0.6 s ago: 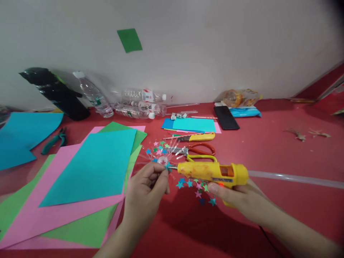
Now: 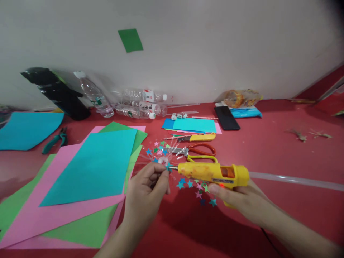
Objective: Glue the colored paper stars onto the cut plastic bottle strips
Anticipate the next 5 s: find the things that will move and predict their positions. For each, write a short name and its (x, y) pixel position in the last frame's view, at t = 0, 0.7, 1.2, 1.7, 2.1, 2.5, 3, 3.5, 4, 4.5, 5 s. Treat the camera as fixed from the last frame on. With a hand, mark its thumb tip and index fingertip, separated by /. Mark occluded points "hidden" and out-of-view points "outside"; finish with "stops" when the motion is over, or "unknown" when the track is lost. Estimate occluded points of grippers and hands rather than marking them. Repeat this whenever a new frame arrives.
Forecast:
yellow hot glue gun: (218, 174) (220, 178) (219, 145) (203, 150) stops
teal paper star: (169, 166) (179, 176) (187, 183) (180, 178) (179, 181) (175, 155) (172, 161) (172, 166) stops
left hand: (165, 172)/(167, 180) (167, 175)/(170, 183) (182, 181)/(182, 192) (178, 176)/(174, 184) (175, 182)/(174, 189) (157, 164)/(161, 160) (164, 170)/(169, 166) (164, 170)/(168, 161) (163, 167)/(168, 165) (164, 167)/(169, 166) (167, 170)/(171, 166)
right hand: (205, 185)/(197, 188) (208, 188)/(204, 175) (212, 153)/(218, 166) (201, 168)/(203, 170) (182, 179)/(180, 182) (181, 154)/(183, 159) (176, 161)/(177, 163) (178, 165)/(179, 167) (177, 165)/(178, 168) stops

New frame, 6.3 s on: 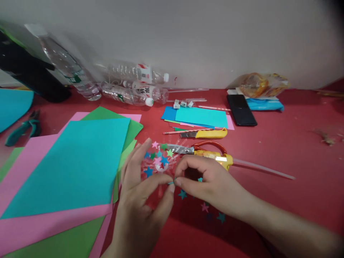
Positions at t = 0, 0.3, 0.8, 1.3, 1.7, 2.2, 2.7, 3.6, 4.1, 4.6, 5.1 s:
teal paper star: (172, 182) (171, 182) (170, 183) (170, 180) (172, 181) (165, 170) (164, 172) (166, 174) (167, 173) (165, 171) (156, 181)
left hand: (166, 180)/(172, 183) (165, 180)/(174, 183) (165, 179)/(172, 184) (165, 179)/(172, 181) (164, 180)/(170, 170) (151, 177)/(155, 171) (142, 174)/(147, 184) (144, 183)/(156, 185) (153, 174)/(159, 171) (159, 175)/(161, 170) (154, 172)/(154, 175)
right hand: (178, 180)/(179, 183) (178, 179)/(180, 185) (175, 180)/(180, 185) (174, 176)/(179, 183) (175, 176)/(180, 183) (179, 170)/(173, 169) (181, 175)/(165, 171) (173, 178)/(171, 177) (177, 181)/(166, 164) (181, 181)/(171, 175) (191, 160)/(183, 158)

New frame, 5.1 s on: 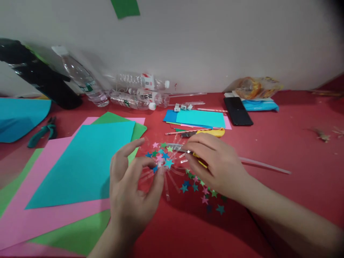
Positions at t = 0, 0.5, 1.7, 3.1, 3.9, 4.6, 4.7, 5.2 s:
left hand: (158, 164)/(157, 166) (146, 157)/(146, 157) (193, 215)/(205, 217) (180, 191)/(187, 195) (200, 213)/(205, 209) (219, 221)/(224, 204) (219, 221)/(220, 203) (215, 222)/(216, 211)
right hand: (189, 153)/(182, 153) (182, 177)/(178, 185) (201, 183)/(204, 182) (200, 175)/(202, 176) (207, 173)/(203, 172) (221, 175)/(221, 178) (223, 184)/(226, 190) (228, 202)/(230, 204)

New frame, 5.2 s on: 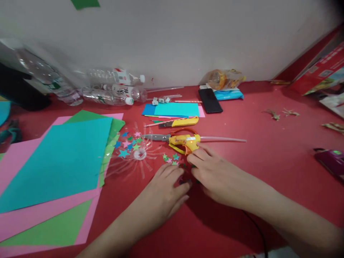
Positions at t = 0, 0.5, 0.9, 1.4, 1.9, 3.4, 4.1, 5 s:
yellow hot glue gun: (188, 141) (188, 141) (188, 141) (188, 141) (188, 141) (189, 143) (207, 130) (201, 128)
dark green paper star: hidden hidden hidden hidden hidden (179, 176) (181, 188) (155, 152)
left hand: (187, 196)/(190, 188) (179, 186)/(174, 190) (176, 180)/(177, 183) (176, 180)/(180, 184) (177, 178)/(179, 184) (178, 180)/(177, 185) (178, 190)/(176, 202) (152, 154)/(150, 167)
right hand: (199, 179)/(201, 180) (187, 174)/(192, 179) (194, 177)/(196, 180) (188, 174)/(193, 179) (188, 174)/(192, 178) (190, 151)/(200, 157) (200, 137)/(197, 140) (195, 146)/(191, 144)

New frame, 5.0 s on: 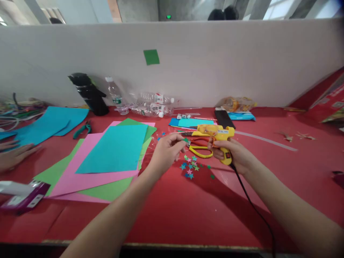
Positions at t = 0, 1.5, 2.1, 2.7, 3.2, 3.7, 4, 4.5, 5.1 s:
yellow hot glue gun: (217, 134) (218, 155) (218, 155) (218, 155) (217, 156) (217, 142) (211, 148) (205, 139) (205, 139)
dark green paper star: (187, 141) (180, 147) (180, 146) (179, 147) (179, 147) (171, 139) (175, 144) (180, 151) (187, 140)
left hand: (184, 143)/(184, 149) (178, 149)/(180, 154) (178, 150)/(180, 154) (177, 149)/(179, 154) (177, 150)/(179, 155) (171, 141)/(171, 145) (174, 145)/(173, 150) (179, 152)/(178, 155) (158, 141)/(160, 140)
right hand: (212, 144)/(209, 144) (207, 161)/(209, 170) (207, 160)/(205, 169) (207, 160)/(208, 172) (205, 162)/(201, 162) (212, 149)/(214, 157) (210, 153)/(220, 162) (185, 153)/(182, 153) (191, 139)/(193, 144)

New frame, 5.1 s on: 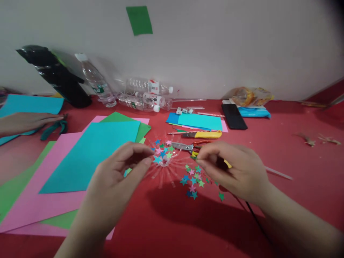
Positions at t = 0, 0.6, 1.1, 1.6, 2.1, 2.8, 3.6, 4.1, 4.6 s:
dark green paper star: (195, 158) (176, 166) (175, 169) (175, 173) (179, 174) (176, 185) (169, 174) (170, 169) (175, 158)
left hand: (150, 157)/(154, 156) (161, 168)/(167, 162) (162, 170)/(167, 160) (166, 173)/(173, 166) (161, 171)/(169, 167) (159, 165)/(162, 161) (160, 167)/(164, 167) (158, 167)/(163, 166) (167, 165)/(167, 166)
right hand: (202, 158)/(204, 167) (183, 167)/(184, 170) (181, 168)/(183, 172) (182, 174)/(182, 178) (183, 172)/(185, 176) (183, 185)/(185, 187) (174, 174)/(176, 178) (175, 170)/(176, 173) (180, 159)/(183, 163)

